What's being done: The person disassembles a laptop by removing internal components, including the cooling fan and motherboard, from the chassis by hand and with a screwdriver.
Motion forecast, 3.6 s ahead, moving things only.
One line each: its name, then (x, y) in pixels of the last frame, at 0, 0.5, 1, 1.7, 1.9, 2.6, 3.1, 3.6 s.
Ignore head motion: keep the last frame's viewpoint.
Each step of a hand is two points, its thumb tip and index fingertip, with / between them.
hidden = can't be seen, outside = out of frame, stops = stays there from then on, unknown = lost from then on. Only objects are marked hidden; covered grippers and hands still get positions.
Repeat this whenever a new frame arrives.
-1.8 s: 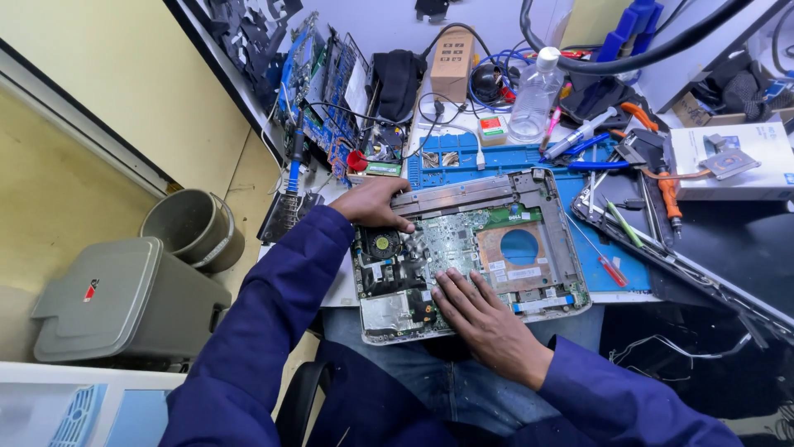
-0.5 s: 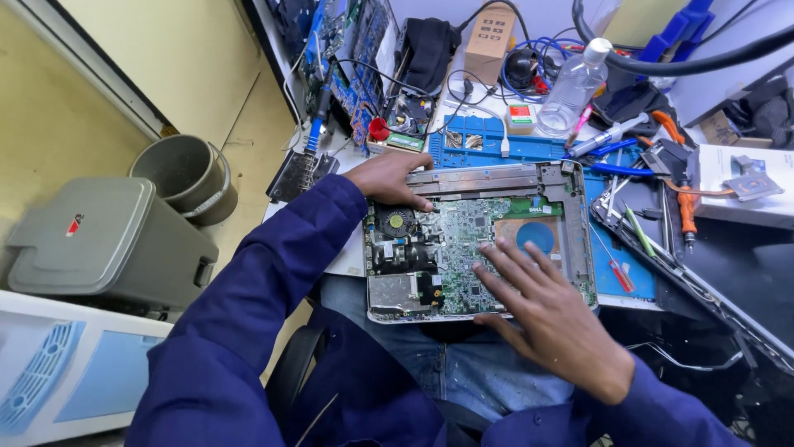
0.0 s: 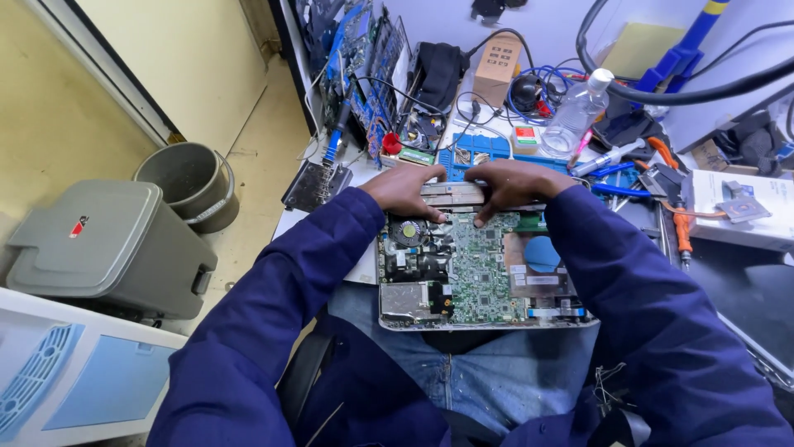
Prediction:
open laptop chassis with motherboard: (484, 256) (486, 254) (512, 214) (509, 253) (505, 262) (496, 272) (495, 280) (492, 278)
left hand: (446, 221)/(443, 183) (383, 209)/(384, 180) (390, 192)/(387, 150) (381, 272)/(398, 263) (387, 294)/(397, 285) (385, 311)/(407, 294) (381, 308)/(398, 290) (378, 311)/(397, 291)
right hand: (478, 227)/(462, 190) (483, 228)/(474, 191) (529, 209)/(532, 162) (514, 285)/(522, 306) (501, 297)/(510, 316) (484, 328)/(481, 317) (480, 326)/(482, 324) (476, 316)/(485, 326)

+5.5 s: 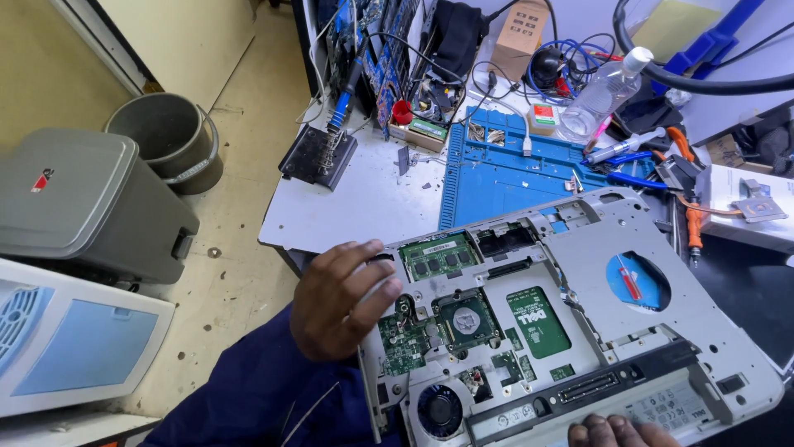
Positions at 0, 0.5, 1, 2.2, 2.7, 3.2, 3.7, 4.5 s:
open laptop chassis with motherboard: (552, 335) (542, 331) (546, 344) (511, 286) (552, 334) (507, 301) (497, 300) (495, 298)
left hand: (395, 289)/(393, 286) (408, 298)/(409, 298) (400, 293)/(402, 289) (422, 288)/(385, 290) (394, 293)/(390, 293) (414, 260)/(407, 272) stops

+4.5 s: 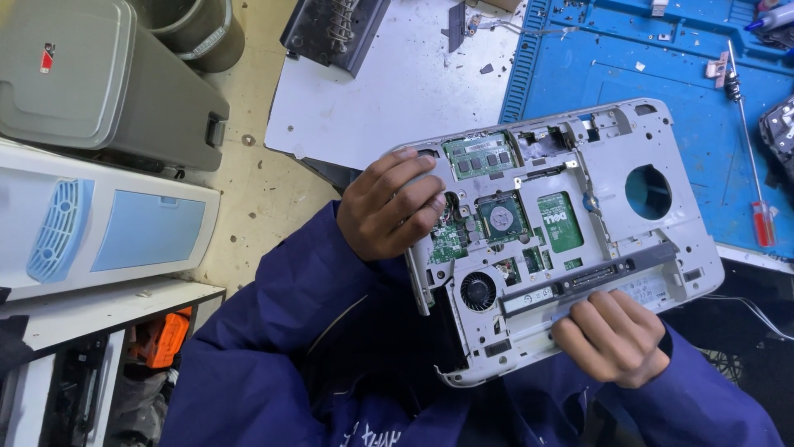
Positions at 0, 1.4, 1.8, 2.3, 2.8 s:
open laptop chassis with motherboard: (552, 238) (555, 171) (543, 166) (554, 160) (556, 169)
left hand: (445, 191)/(439, 201) (461, 192)/(452, 176) (437, 197)/(436, 162) (425, 210)/(408, 157) (507, 169)/(541, 116)
right hand: (555, 308)/(583, 341) (605, 102)/(537, 28) (567, 110)/(520, 52) (612, 79)/(602, 32) outside

